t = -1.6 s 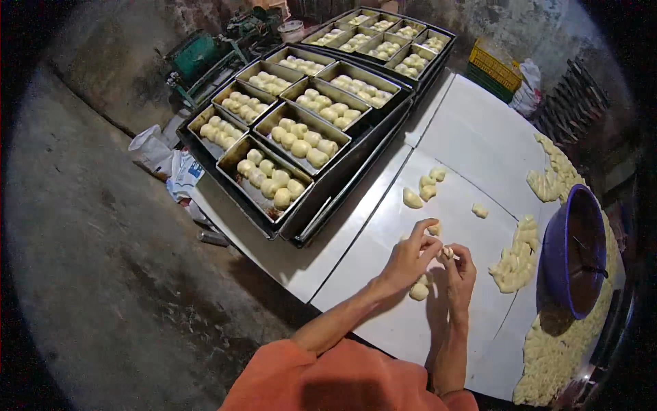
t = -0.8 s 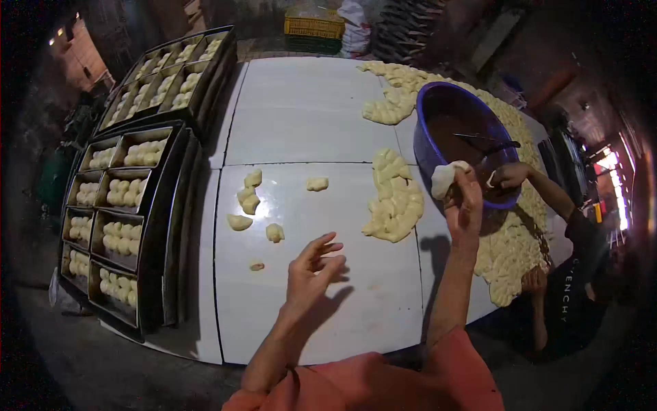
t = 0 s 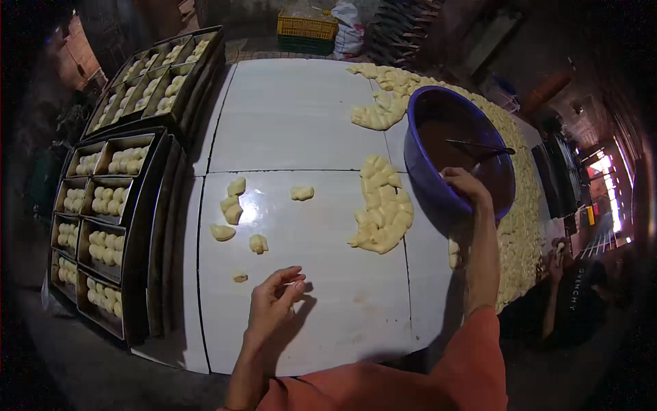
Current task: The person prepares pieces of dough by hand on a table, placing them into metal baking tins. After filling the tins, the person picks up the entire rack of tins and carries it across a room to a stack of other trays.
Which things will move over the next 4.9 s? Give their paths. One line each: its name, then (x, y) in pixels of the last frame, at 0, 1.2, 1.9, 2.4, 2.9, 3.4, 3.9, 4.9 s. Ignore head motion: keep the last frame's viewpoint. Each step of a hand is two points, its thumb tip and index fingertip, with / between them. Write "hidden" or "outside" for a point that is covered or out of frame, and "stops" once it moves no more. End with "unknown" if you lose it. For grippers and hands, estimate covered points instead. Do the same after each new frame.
pale dough piece: (448, 177) (306, 255) (313, 270) (314, 292) (302, 305) stops
pale dough piece: (259, 244) (259, 244) (259, 244) (259, 244) (259, 244) (259, 244) (260, 266) (264, 276)
left hand: (300, 284)/(299, 271) (296, 258)/(299, 249) (305, 272)/(313, 261) (282, 290)/(272, 269) (289, 311)/(286, 292) (270, 308)/(256, 283) (253, 275)/(248, 266) (253, 277)/(256, 274)
right hand: (440, 180)/(438, 182) (305, 262)/(303, 250) (315, 259)/(318, 248) (318, 298)/(314, 290) (301, 315)/(300, 301) (260, 257)/(254, 232) (254, 259)/(254, 259) (255, 282)/(256, 276)

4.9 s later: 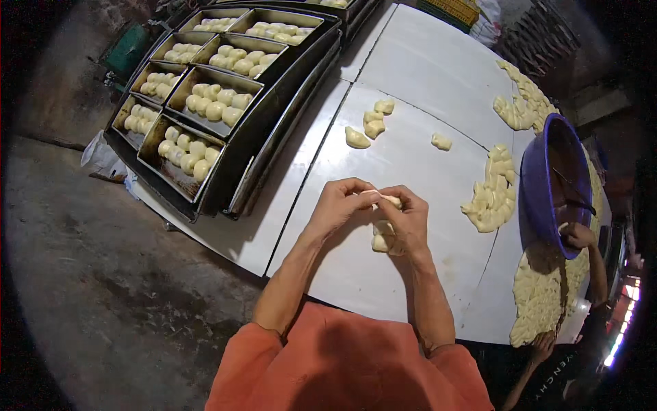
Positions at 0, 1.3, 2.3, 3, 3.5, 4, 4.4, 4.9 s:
pale dough piece: (386, 199) (416, 200) (549, 213) (476, 201) (424, 189) (428, 191) (430, 202) (415, 214)
left hand: (377, 195)/(376, 193) (398, 183)/(387, 158) (436, 230)/(435, 219) (464, 196)/(472, 202) (421, 187)/(421, 183) (423, 186)/(422, 184) (425, 197)/(432, 194) (416, 202)/(414, 204)
right hand: (376, 200)/(377, 195) (416, 204)/(420, 192) (539, 214)/(538, 213) (491, 189)/(488, 178) (427, 196)/(428, 187) (428, 199)/(428, 187) (437, 196)/(438, 199) (427, 205)/(429, 199)

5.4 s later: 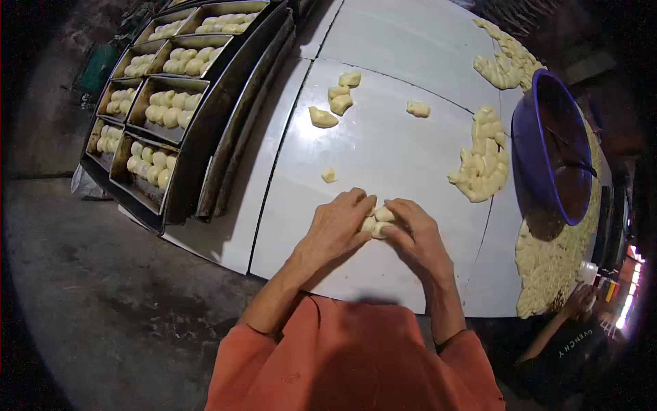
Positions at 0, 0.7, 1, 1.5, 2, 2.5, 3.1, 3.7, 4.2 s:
pale dough piece: (381, 230) (382, 229) (382, 231) (374, 252) (388, 235) (383, 222) (374, 234) stops
pale dough piece: (385, 214) (384, 211) (384, 211) (384, 211) (384, 211) (381, 211) (370, 220) stops
pale dough piece: (341, 104) (341, 104) (341, 104) (341, 104) (341, 104) (341, 104) (341, 104) (407, 138) (396, 158)
left hand: (370, 232)/(373, 203) (360, 232)/(367, 200) (363, 233)/(355, 203) (375, 258)/(377, 247) (373, 239)/(366, 215) (369, 228)/(367, 206) (338, 192)/(329, 166) (342, 121)/(344, 93) (389, 157)/(391, 154)
right hand: (389, 225)/(393, 204) (409, 213)/(411, 205) (386, 234)/(388, 233) (380, 265)/(383, 248) (398, 230)/(405, 217) (381, 231)/(384, 204) (362, 141)/(363, 125) (413, 134)/(410, 122) (399, 156)/(398, 152)

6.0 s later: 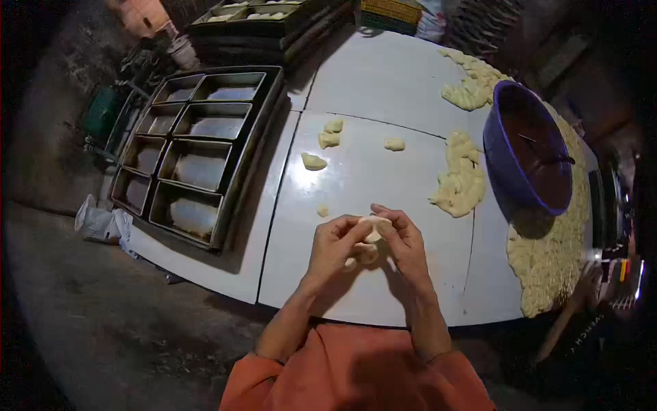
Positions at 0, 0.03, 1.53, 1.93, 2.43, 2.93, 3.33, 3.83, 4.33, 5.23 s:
pale dough piece: (374, 227) (378, 228) (527, 174) (425, 211) (390, 214) (390, 220) (392, 229) (385, 246) (387, 251) (387, 251)
pale dough piece: (394, 144) (394, 144) (394, 144) (394, 144) (394, 144) (394, 144) (394, 144) (394, 144) (390, 142) (400, 206)
left hand: (367, 225)/(370, 225) (372, 224)/(377, 227) (437, 243)/(432, 233) (412, 206)/(418, 206) (387, 212)/(386, 207) (388, 221)/(387, 213) (386, 227)/(388, 221) (387, 254)/(382, 236) (393, 255)/(386, 223) (418, 213)/(396, 176)
right hand: (381, 222)/(375, 211) (388, 224)/(383, 214) (532, 157)/(527, 160) (443, 204)/(438, 196) (392, 220)/(390, 218) (394, 224)/(392, 209) (390, 216)/(392, 215) (390, 245)/(389, 240) (394, 145)/(398, 135) (408, 197)/(401, 193)

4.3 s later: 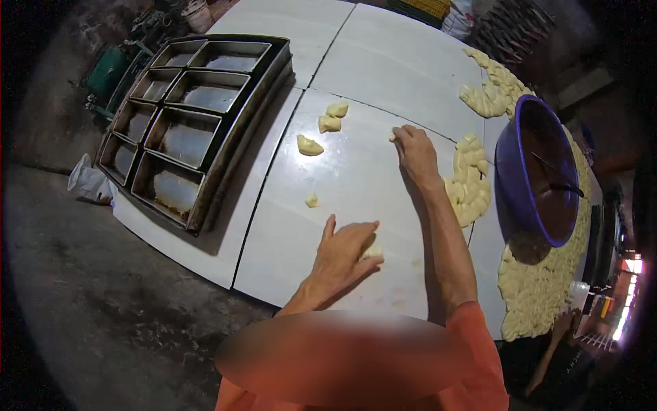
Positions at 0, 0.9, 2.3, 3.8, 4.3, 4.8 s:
pale dough piece: (394, 136) (392, 212) (498, 195) (384, 215) (382, 230) (365, 245)
left hand: (377, 259)/(375, 224) (411, 224)/(394, 176) (440, 216)/(441, 208) (382, 211)/(390, 206) (374, 226)/(366, 209) (351, 260)/(354, 241)
right hand: (398, 139)/(404, 129) (403, 204)/(396, 196) (511, 182)/(509, 175) (394, 209)/(395, 204) (387, 240)/(388, 227) (366, 261)/(368, 242)

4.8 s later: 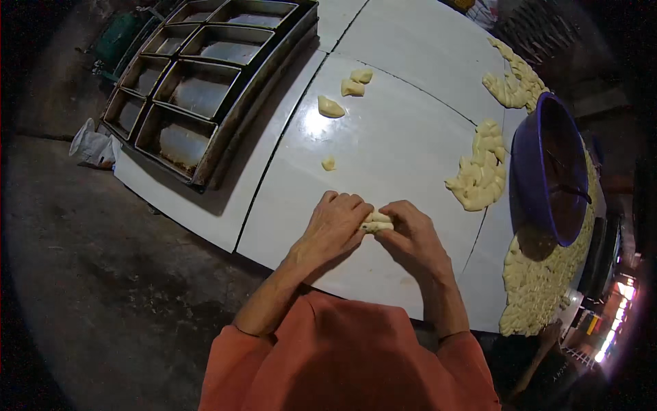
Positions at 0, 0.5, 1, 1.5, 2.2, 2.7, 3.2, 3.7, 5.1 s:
tapered pale dough piece: (330, 107) (330, 107) (361, 137) (429, 172) (537, 179) (534, 183) (404, 173) (392, 181) (391, 217)
left hand: (365, 231)/(369, 212) (343, 201)/(332, 170) (355, 144)/(353, 140) (446, 196)/(429, 139) (406, 186)/(405, 171) (458, 192)/(458, 188) (391, 165)/(396, 164) (393, 160)/(395, 163) (389, 229)/(389, 206)
right hand: (382, 233)/(385, 214) (340, 138)/(343, 114) (358, 141)/(355, 128) (444, 159)/(434, 157) (535, 177)/(535, 177) (548, 166)/(543, 164) (401, 190)/(413, 160) (397, 193)/(394, 173) (403, 220)/(403, 211)

